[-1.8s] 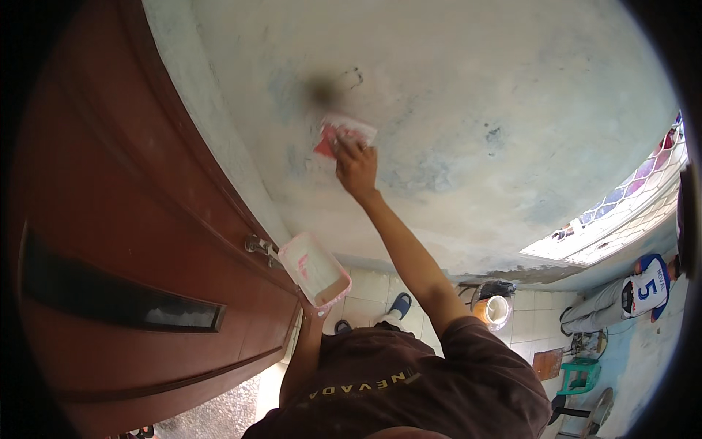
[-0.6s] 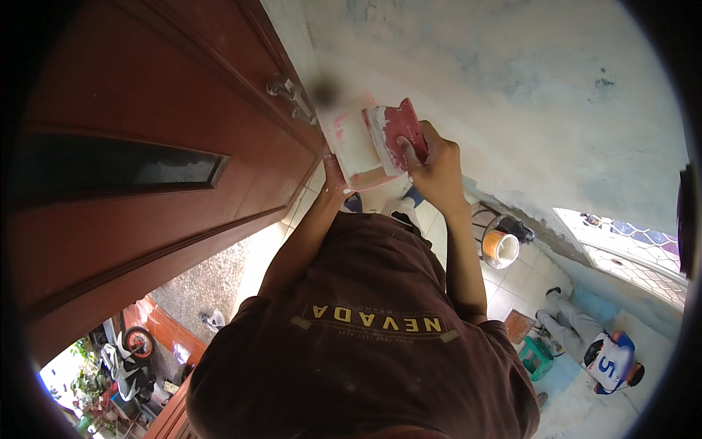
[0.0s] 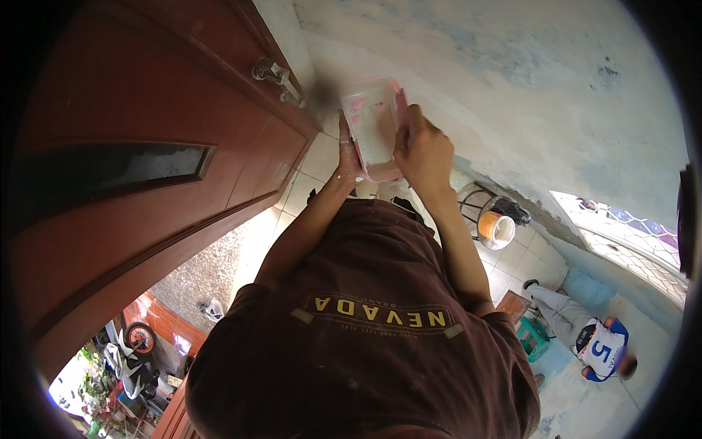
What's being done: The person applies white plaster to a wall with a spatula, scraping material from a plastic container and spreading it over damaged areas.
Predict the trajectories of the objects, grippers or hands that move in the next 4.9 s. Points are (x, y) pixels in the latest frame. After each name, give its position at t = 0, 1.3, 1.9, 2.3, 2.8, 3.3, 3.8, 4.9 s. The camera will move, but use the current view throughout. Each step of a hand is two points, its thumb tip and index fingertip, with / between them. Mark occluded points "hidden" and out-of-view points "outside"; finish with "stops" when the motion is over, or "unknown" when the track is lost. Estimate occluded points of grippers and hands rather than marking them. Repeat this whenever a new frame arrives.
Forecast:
red plastic spatula: (403, 114) (390, 112) (369, 112) (380, 115) (377, 104) (371, 120) (358, 130) (387, 112)
pink plastic plaster container: (373, 130) (361, 127) (365, 123) (362, 119) (357, 124) (358, 125) (367, 123) (360, 129)
left hand: (336, 113)/(381, 102) (326, 113)/(368, 101) (330, 113)/(367, 101) (330, 109)/(367, 96) (338, 114)/(365, 98) (344, 118)/(365, 101) (339, 118)/(367, 105) (325, 120)/(368, 109)
right hand: (401, 135)/(407, 118) (390, 126)/(393, 120) (378, 128)/(382, 119) (379, 127)/(383, 114) (377, 130)/(385, 119) (374, 146)/(380, 131) (367, 143)/(373, 129) (385, 124)/(395, 119)

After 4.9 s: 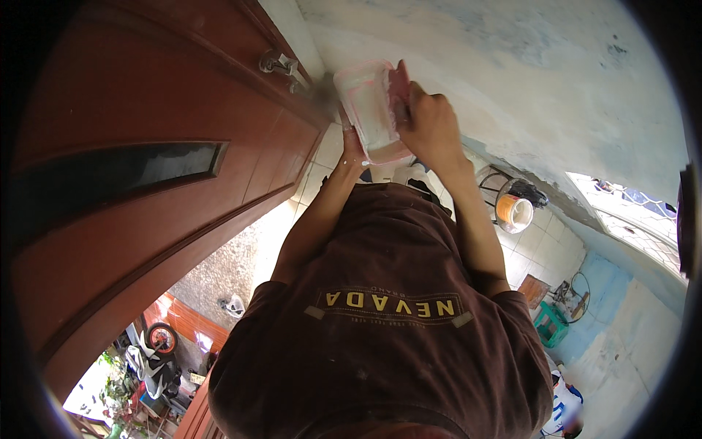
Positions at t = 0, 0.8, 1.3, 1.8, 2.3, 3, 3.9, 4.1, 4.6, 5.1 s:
red plastic spatula: (399, 93) (429, 107) (518, 146) (584, 146) hidden (644, 102) (575, 93) (617, 111) (602, 78) hidden
pink plastic plaster container: (372, 113) (391, 113) (432, 129) (453, 120) (470, 137) (488, 158) (501, 166) (489, 158) (488, 148) (462, 137)
left hand: (336, 106)/(379, 93) (346, 100)/(395, 92) (399, 108)/(437, 112) (422, 105)/(453, 103) (451, 134)/(471, 125) (471, 161)/(487, 150) (485, 167)/(501, 156) (473, 162)/(491, 150) (472, 145)/(492, 136) (443, 130)/(464, 121)
right hand: (398, 105)/(407, 100) (432, 112)/(435, 113) (514, 155)/(497, 132) (593, 165)/(594, 149) unknown

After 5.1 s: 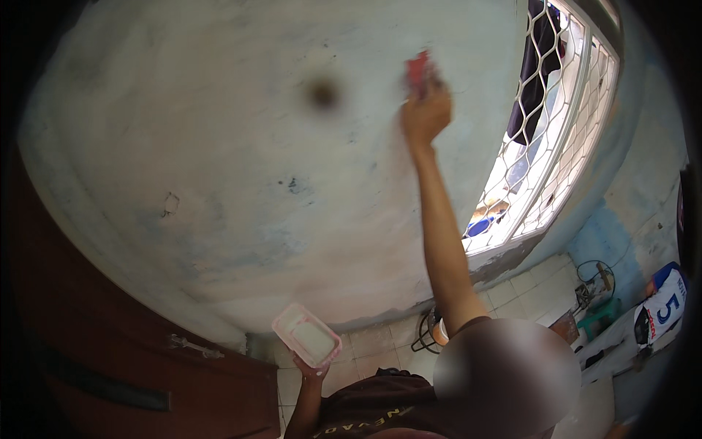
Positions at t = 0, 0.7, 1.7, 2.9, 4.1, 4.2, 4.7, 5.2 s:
red plastic spatula: (421, 75) (267, 340) (265, 381) (261, 356) (260, 356) (253, 362) (254, 365) (250, 374)
pink plastic plaster container: (307, 337) (261, 349) (274, 380) (266, 367) (275, 371) (277, 372) (264, 366) (260, 370)
left hand: (289, 342)/(302, 325) (230, 353)/(259, 330) (242, 379)/(272, 366) (245, 364)/(263, 349) (245, 364)/(274, 353) (247, 364)/(277, 354) (238, 364)/(266, 352) (235, 368)/(260, 357)
right hand: (414, 93)/(425, 70) (271, 331)/(276, 327) (264, 379)/(272, 377) (266, 365)/(268, 358) (266, 364)/(265, 358) (261, 366)/(260, 360) (259, 372)/(260, 363) (254, 381)/(257, 375)

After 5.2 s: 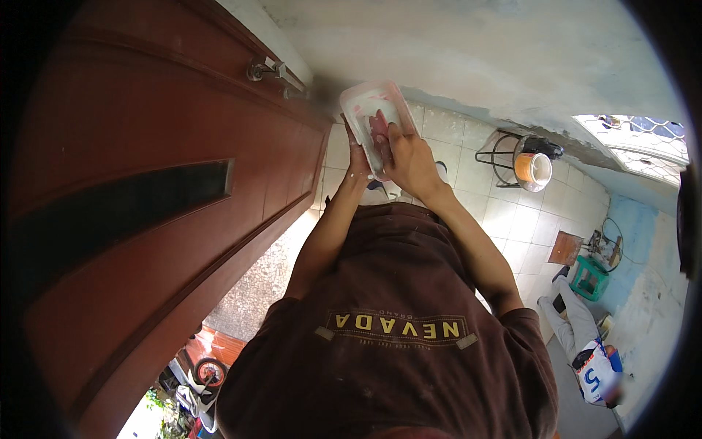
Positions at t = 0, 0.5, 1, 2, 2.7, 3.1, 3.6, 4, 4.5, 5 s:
red plastic spatula: (380, 133) (406, 133) (467, 89) (543, 134) (541, 141) (561, 136) (594, 126) (628, 115) hidden hidden
pink plastic plaster container: (377, 126) (391, 132) (430, 102) (526, 130) (521, 142) (517, 130) (540, 123) (521, 121) (529, 117) (475, 122)
left hand: (340, 119)/(380, 108) (348, 113)/(392, 106) (400, 91)/(429, 78) (508, 112)/(521, 112) (510, 127)/(515, 121) (504, 117)/(514, 113) (531, 116)/(542, 110) (513, 119)/(524, 113) (517, 113)/(530, 109) (458, 122)/(476, 110)
right hand: (384, 143)/(390, 135) (416, 126)/(419, 133) (471, 98)/(477, 94) (549, 139)/(549, 117) (545, 146)/(545, 129) (571, 134)/(561, 131) (595, 129)/(589, 119) (634, 129)/(630, 111) unknown

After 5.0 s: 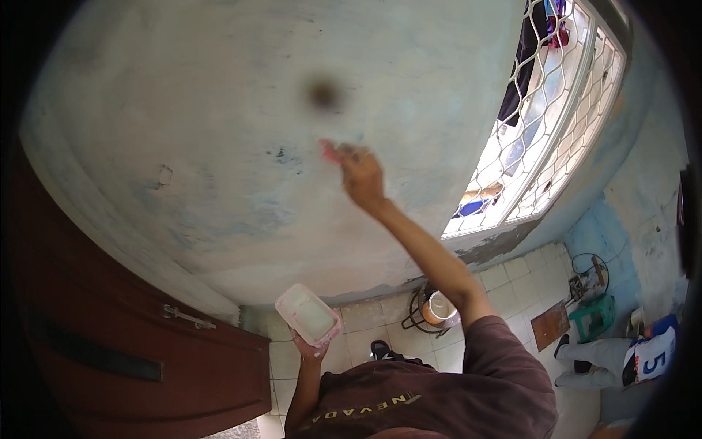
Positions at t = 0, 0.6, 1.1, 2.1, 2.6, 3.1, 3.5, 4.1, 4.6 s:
red plastic spatula: (335, 153) (308, 101) (422, 78) (317, 148) (406, 134) (413, 167) (313, 198) (331, 199) (448, 127)
pink plastic plaster container: (308, 315) (289, 322) (289, 319) (297, 312) (291, 318) (280, 328) (286, 325) (310, 309) (329, 303)
left hand: (292, 321)/(307, 306) (275, 328)/(290, 313) (275, 325)/(289, 311) (280, 317)/(295, 303) (274, 324)/(286, 310) (265, 335)/(276, 319) (271, 331)/(285, 317) (299, 313)/(310, 301) (316, 306)/(329, 294)
right hand: (351, 157)/(341, 144) (324, 114)/(316, 97) (417, 92)/(419, 72) (330, 156)/(327, 147) (402, 140)/(409, 120) (406, 171)/(410, 159) (318, 208)/(317, 198) (342, 208)/(342, 197) (440, 136)/(449, 119)

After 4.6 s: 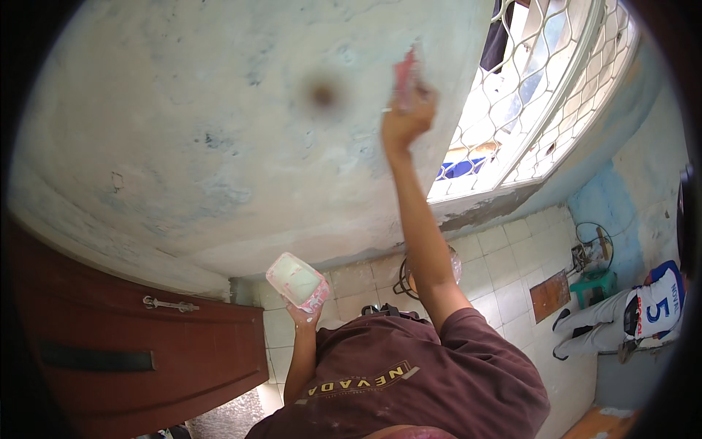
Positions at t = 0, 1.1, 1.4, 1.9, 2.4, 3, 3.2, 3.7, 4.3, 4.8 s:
red plastic spatula: (407, 77) (403, 98) (300, 88) (402, 58) (428, 129) (380, 158) (442, 87) (338, 151) (262, 199) (343, 83)
pink plastic plaster container: (297, 282) (296, 268) (304, 262) (307, 264) (293, 272) (260, 285) (253, 282) (261, 271) (269, 269) (269, 280)
left hand: (284, 286)/(297, 271) (281, 272)/(297, 256) (289, 268)/(304, 252) (292, 268)/(307, 253) (280, 279)/(293, 264) (249, 291)/(262, 277) (243, 286)/(255, 272) (245, 273)/(261, 259) (250, 272)/(267, 260) (253, 286)/(273, 264)
right hand: (397, 89)/(406, 67) (385, 97)/(391, 79) (318, 107)/(313, 78) (393, 82)/(404, 55) (413, 135)/(418, 122) (375, 160)/(375, 151) (432, 99)/(438, 95) (344, 165)/(341, 153) (276, 201)/(266, 193) (344, 96)/(351, 73)

